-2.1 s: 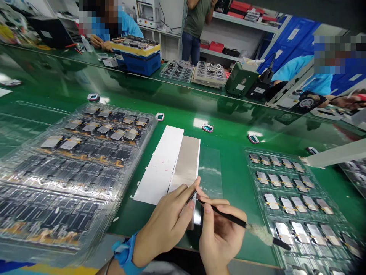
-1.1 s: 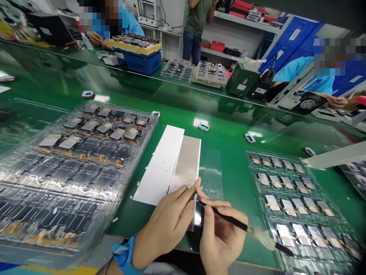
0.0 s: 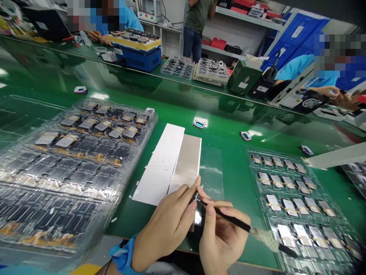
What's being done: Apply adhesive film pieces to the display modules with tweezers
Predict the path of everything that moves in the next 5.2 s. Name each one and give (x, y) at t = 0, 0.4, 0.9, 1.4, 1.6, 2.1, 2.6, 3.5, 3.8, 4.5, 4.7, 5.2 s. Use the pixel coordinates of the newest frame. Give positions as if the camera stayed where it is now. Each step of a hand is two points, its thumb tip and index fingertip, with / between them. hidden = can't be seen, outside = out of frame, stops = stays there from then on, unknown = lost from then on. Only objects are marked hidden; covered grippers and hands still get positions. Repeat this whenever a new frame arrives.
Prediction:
black tweezers with taped handle: (248, 228) (247, 229) (245, 229) (250, 231) (247, 231) (248, 230) (232, 204) (228, 198) (234, 200) (251, 205) (253, 203) (243, 197)
display module with orange flex cable: (194, 196) (194, 196) (194, 197) (194, 199) (193, 199) (194, 198) (198, 197) (70, 230) stops
display module with orange flex cable: (66, 141) (66, 141) (66, 141) (66, 141) (66, 141) (66, 141) (66, 141) (66, 141) (60, 137) (87, 163) (189, 260) (207, 208)
left hand: (194, 201)/(204, 177) (193, 200)/(203, 177) (194, 201)/(203, 177) (195, 200)/(204, 179) (192, 200)/(204, 178) (194, 200)/(204, 179) (200, 202)/(207, 188) (58, 195)/(70, 177) (60, 142)/(70, 136) (78, 173)/(94, 171) (180, 250)/(181, 256) (208, 225)/(212, 225)
right hand: (212, 206)/(222, 211) (211, 207)/(220, 211) (208, 207)/(217, 213) (213, 209)/(224, 214) (210, 210)/(220, 214) (213, 210)/(220, 213) (203, 205)/(205, 213) (206, 194)/(210, 190) (213, 194)/(217, 189) (231, 195)/(220, 200) (224, 197)/(226, 195) (220, 197)/(225, 194)

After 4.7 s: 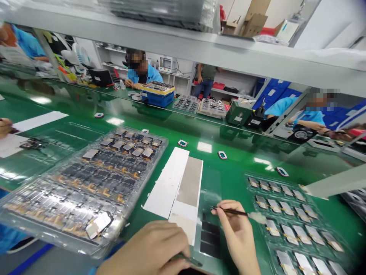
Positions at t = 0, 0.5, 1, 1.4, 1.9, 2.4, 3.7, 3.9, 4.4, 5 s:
black tweezers with taped handle: (242, 213) (237, 212) (236, 212) (238, 212) (237, 214) (235, 210) (236, 231) (234, 230) stops
display module with orange flex cable: (189, 260) (206, 222) (207, 223) (207, 222) hidden hidden (193, 214) (193, 211) stops
left hand: (182, 249)/(182, 252) (206, 237)/(211, 238) (205, 239)/(212, 233) (205, 237)/(212, 233) (204, 238)/(211, 236) (204, 236)/(211, 238) (196, 216)/(204, 197) (196, 214)/(202, 191) (193, 213)/(201, 190) (192, 213)/(200, 189)
right hand: (219, 207)/(221, 207) (217, 210)/(222, 210) (215, 211)/(220, 211) (219, 209)/(225, 211) (215, 212)/(220, 211) (214, 209)/(221, 210) (208, 216)/(216, 217) stops

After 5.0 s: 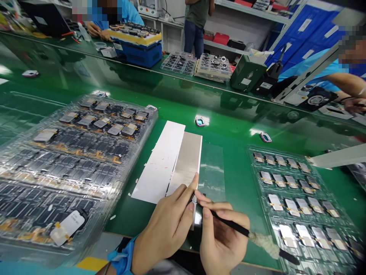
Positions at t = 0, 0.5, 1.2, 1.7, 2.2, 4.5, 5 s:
black tweezers with taped handle: (247, 232) (246, 231) (247, 236) (245, 232) (242, 240) hidden hidden
display module with orange flex cable: (192, 198) (192, 198) (192, 198) (192, 198) (192, 202) (41, 221) (41, 221)
display module with orange flex cable: (45, 135) (45, 135) (45, 135) (45, 135) (45, 135) (40, 129) (39, 158)
left hand: (191, 202)/(200, 175) (191, 202)/(200, 173) (191, 204)/(200, 174) (192, 204)/(201, 175) (191, 202)/(201, 176) (61, 135)/(63, 129) (30, 161)/(39, 160)

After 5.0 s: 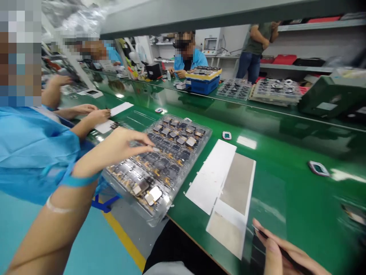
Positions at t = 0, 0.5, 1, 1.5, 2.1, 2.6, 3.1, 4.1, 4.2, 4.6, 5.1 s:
black tweezers with taped handle: hidden (326, 260) (316, 257) (342, 272) outside outside outside outside outside outside outside
display module with orange flex cable: (153, 149) (257, 255) (257, 238) (257, 237) (249, 227) (245, 222) stops
left hand: (152, 150)/(152, 150) (261, 273)/(258, 269) (261, 261)/(265, 255) (256, 256)/(261, 256) (248, 227)/(244, 233) (246, 226)/(263, 214) (245, 226)/(260, 208) stops

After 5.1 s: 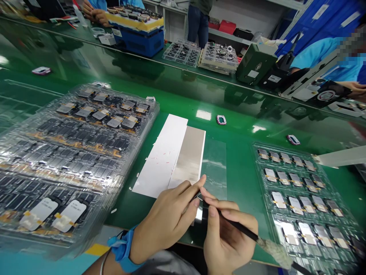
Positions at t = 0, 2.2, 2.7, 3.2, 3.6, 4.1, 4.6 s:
black tweezers with taped handle: (256, 238) hidden hidden (231, 215) (225, 217) (232, 211) (213, 239)
display module with orange flex cable: (197, 197) (15, 206) stops
display module with orange flex cable: (67, 108) (61, 102) (54, 100) (17, 97) (177, 211) (197, 197) (197, 194)
left hand: (197, 198)/(209, 176) (78, 106)/(75, 102) (77, 111)/(80, 106) (69, 113)/(67, 111) (168, 211)/(152, 225) (195, 201)/(183, 211) (192, 200)/(185, 211)

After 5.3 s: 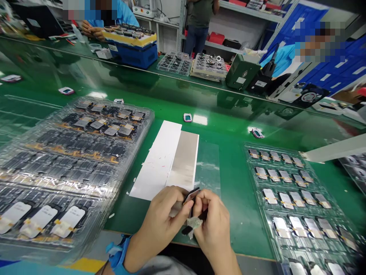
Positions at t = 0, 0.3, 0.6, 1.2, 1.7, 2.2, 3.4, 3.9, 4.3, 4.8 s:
black tweezers with taped handle: (194, 222) (224, 215) (247, 194) (235, 192) (235, 191) (241, 202) (236, 213) (236, 214) stops
display module with orange flex cable: (192, 196) (191, 193) (193, 210) (197, 198) (196, 199) (192, 197) (186, 191) stops
left hand: (187, 200)/(181, 212) (185, 199)/(184, 202) (194, 211)/(198, 212) (199, 212)/(206, 208) (199, 212)/(206, 209) (189, 197)/(189, 205) (187, 197)/(195, 174) stops
right hand: (199, 200)/(196, 201) (214, 195)/(213, 198) (240, 191)/(226, 197) (216, 189)/(219, 188) (215, 188)/(219, 188) (227, 198)/(232, 198) (210, 201)/(217, 206) stops

